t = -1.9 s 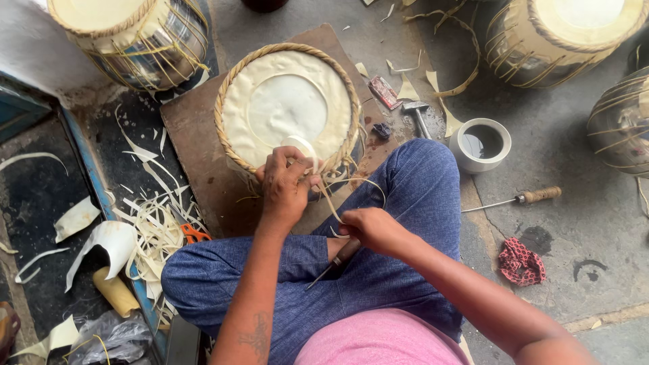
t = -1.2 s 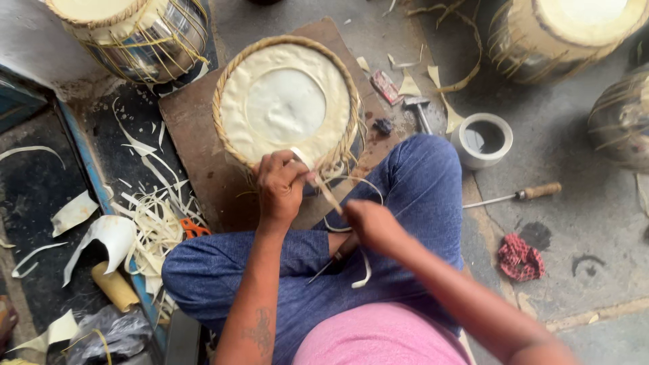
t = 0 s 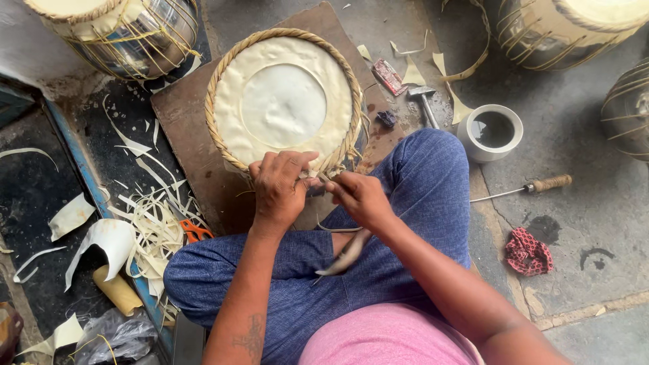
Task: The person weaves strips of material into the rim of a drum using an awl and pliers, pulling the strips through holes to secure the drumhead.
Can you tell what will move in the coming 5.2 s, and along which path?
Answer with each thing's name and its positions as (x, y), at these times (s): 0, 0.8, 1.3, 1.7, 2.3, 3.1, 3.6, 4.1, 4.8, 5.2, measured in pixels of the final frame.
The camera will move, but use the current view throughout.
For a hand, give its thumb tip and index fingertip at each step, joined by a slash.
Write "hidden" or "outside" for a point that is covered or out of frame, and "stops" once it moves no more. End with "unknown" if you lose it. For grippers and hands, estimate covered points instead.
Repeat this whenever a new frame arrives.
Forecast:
drum with braided rim and cream hide head: (284, 103) (284, 108) (287, 106) (293, 105) (290, 117) (253, 113) (251, 104) (245, 103) (237, 105) (252, 113)
awl with dark wooden handle: (348, 253) (348, 253) (348, 253) (353, 247) (533, 122) (381, 74) (294, 78) (283, 93) (236, 107) (254, 127)
cream rawhide lacing strip: (327, 180) (331, 187) (337, 188) (364, 248) stops
left hand: (318, 180)/(317, 154) (316, 178)/(314, 148) (315, 185)/(312, 159) (311, 181)/(319, 168) (304, 199)/(311, 185) (283, 170)/(271, 152) (278, 164)/(273, 153) (270, 162)/(268, 148) (265, 156)/(262, 146) (267, 157)/(263, 145)
right hand: (328, 186)/(337, 191) (332, 188)/(348, 187) (340, 192)/(352, 189) (361, 251)/(353, 240) (529, 128)/(544, 117) (393, 59)/(397, 42) (315, 61)/(311, 57) (303, 63)/(300, 71) (241, 86)/(251, 103) (234, 95)/(227, 110)

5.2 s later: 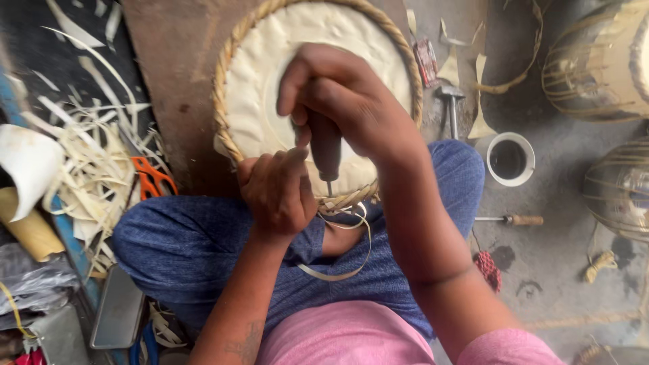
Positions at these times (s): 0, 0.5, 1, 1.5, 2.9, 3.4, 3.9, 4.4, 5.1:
drum with braided rim and cream hide head: (304, 101) (326, 149) (325, 136) (325, 136) (325, 136) (325, 136) (332, 120) (336, 108) (337, 128)
awl with dark wooden handle: (326, 147) (350, 177) (329, 167) (335, 157) (335, 157) (325, 144) (327, 138) (556, 11) (369, 240)
cream rawhide lacing strip: (350, 221) (350, 221) (342, 220) (320, 228) (302, 261) (306, 259) (321, 264) (331, 232) (331, 232)
left hand: (306, 166)/(305, 148) (312, 210)/(307, 204) (330, 223)/(321, 227) (333, 278)/(335, 275) (318, 218)/(316, 217) (326, 213)/(326, 207) (330, 211)/(341, 199) (334, 207)/(348, 194) (331, 205)/(327, 190)
right hand: (307, 89)/(289, 106) (380, 98)/(354, 112) (310, 112)/(309, 106) (333, 294)/(338, 273) (334, 166)/(355, 119) (314, 147)/(327, 92) (304, 159)/(346, 95) outside (405, 212)/(396, 212)

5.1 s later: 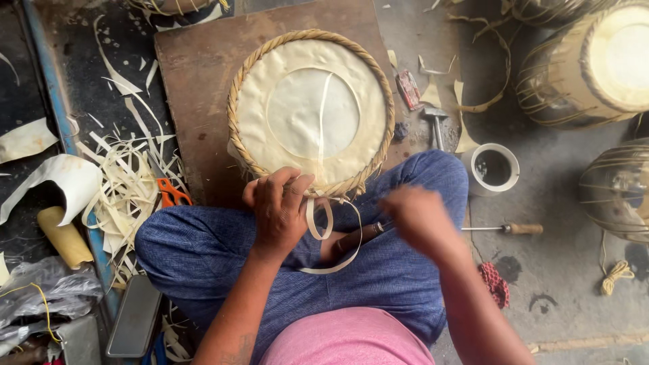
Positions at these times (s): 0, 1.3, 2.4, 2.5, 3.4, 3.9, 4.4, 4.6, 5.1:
drum with braided rim and cream hide head: (312, 114) (320, 107) (313, 111) (316, 105) (309, 106) (302, 107) (298, 105) (297, 107) (292, 102)
awl with dark wooden handle: (360, 237) (344, 219) (369, 235) (408, 218) (568, 136) (401, 81) (361, 93) (337, 86) (328, 100)
cream rawhide lacing strip: (321, 167) (334, 157) (355, 48) stops
left hand: (317, 193)/(311, 175) (324, 193)/(322, 180) (320, 164)/(315, 144) (318, 172)/(308, 155) (324, 176)/(313, 160) (327, 172)/(312, 165) (308, 162)/(308, 158) (304, 156)/(305, 160) (301, 153)/(298, 152)
right hand: (390, 206)/(382, 208) (331, 191)/(339, 173) (373, 239)/(368, 226) (409, 225)/(409, 212) (589, 117)/(579, 117) (415, 66)/(402, 83) (330, 114)/(348, 92) (319, 88)/(330, 81) (274, 50)/(284, 77)

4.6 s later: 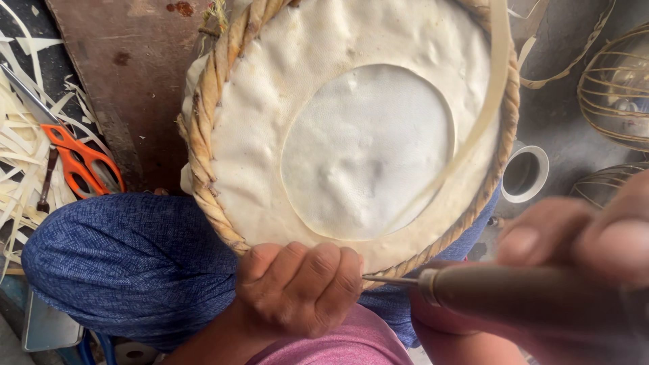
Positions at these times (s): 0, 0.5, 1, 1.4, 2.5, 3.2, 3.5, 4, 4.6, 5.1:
drum with braided rim and cream hide head: (353, 140) (350, 140) (384, 197) (368, 218) (393, 213) stops
awl with dark wooden handle: (527, 296) outside outside outside outside stops
cream rawhide lacing strip: (367, 309) (367, 309) (367, 309) (367, 309) (321, 308) (308, 348) (322, 364) (301, 354) (336, 317) (303, 346)
left hand: (344, 251)/(343, 253) (345, 265)/(338, 251) (351, 293)/(338, 281) (338, 295)/(327, 276) (338, 305)/(345, 301) (360, 330)/(372, 310) (360, 318)/(365, 308) (365, 344)/(373, 322) outside outside/(367, 303)
right hand: (480, 290)/(529, 304) (432, 255)/(409, 277) unknown

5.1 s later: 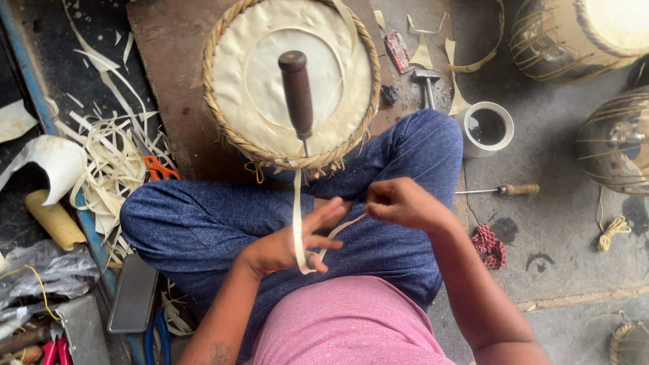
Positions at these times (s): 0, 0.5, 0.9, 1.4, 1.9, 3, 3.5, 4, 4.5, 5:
drum with braided rim and cream hide head: (292, 83) (292, 83) (292, 83) (292, 83) (292, 83) (294, 70) (287, 70) (280, 73) (294, 75) (306, 83)
awl with dark wooden handle: (297, 97) (297, 97) (295, 108) (298, 108) (296, 109) (299, 68) (345, 147) (370, 190) (359, 192) (345, 195)
cream rawhide lacing strip: (300, 248) (296, 222) (302, 230) (300, 224) (298, 223) (311, 211) (308, 193) (308, 193) (329, 186) outside
left hand: (324, 269)/(336, 200) (313, 203)/(316, 199) (298, 188)/(294, 181) (302, 184)/(299, 181) (302, 182)/(298, 182) (309, 167)/(320, 154) (302, 171)/(317, 160) (305, 164)/(302, 150) (310, 164)/(308, 152) (315, 172)/(314, 156)
right hand: (368, 210)/(377, 209) (332, 184)/(340, 179) (264, 54)/(265, 49) (276, 50)/(276, 45) (278, 50)/(278, 44) (273, 63)/(287, 23) outside (349, 203)/(340, 194) (314, 160)/(324, 142) (381, 19)/(374, 21)

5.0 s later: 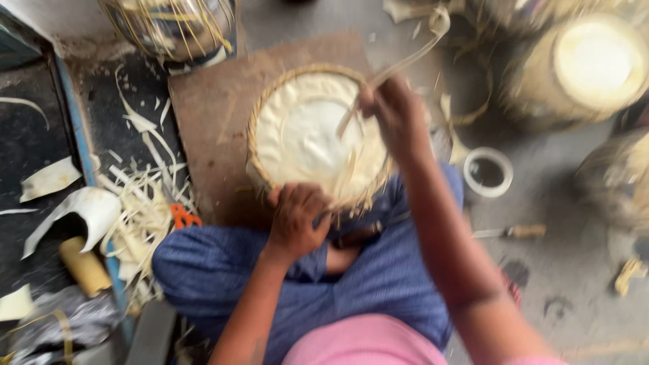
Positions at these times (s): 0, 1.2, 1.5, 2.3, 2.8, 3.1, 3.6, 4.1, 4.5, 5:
drum with braided rim and cream hide head: (322, 138) (305, 132) (307, 130) (301, 119) (301, 113) (295, 114) (294, 117) (296, 116) (306, 129) (306, 129)
awl with dark wooden handle: (357, 237) (357, 237) (362, 232) (371, 108) (377, 130) (393, 128) (405, 176) (382, 221) (364, 240) (380, 258)
cream rawhide lacing strip: (390, 71) (356, 132) (360, 124) (360, 124) (360, 124) (360, 124) (360, 124) (360, 124) (360, 124) (427, 193)
left hand: (330, 213)/(329, 199) (336, 208)/(329, 191) (340, 209)/(338, 184) (341, 200)/(334, 187) (340, 199)/(336, 183) (337, 196)/(332, 184) (336, 194)/(333, 185) (336, 195)/(333, 186) (344, 165)/(336, 153) (358, 208)/(355, 201)
right hand: (383, 90)/(377, 90) (397, 147)/(393, 153) (353, 242)/(349, 230) (388, 115)/(399, 89) (370, 174)/(390, 140) (419, 135)/(432, 119) (422, 203)/(392, 175) (392, 240)/(384, 213) (375, 252)/(365, 228) (386, 199)/(369, 216)

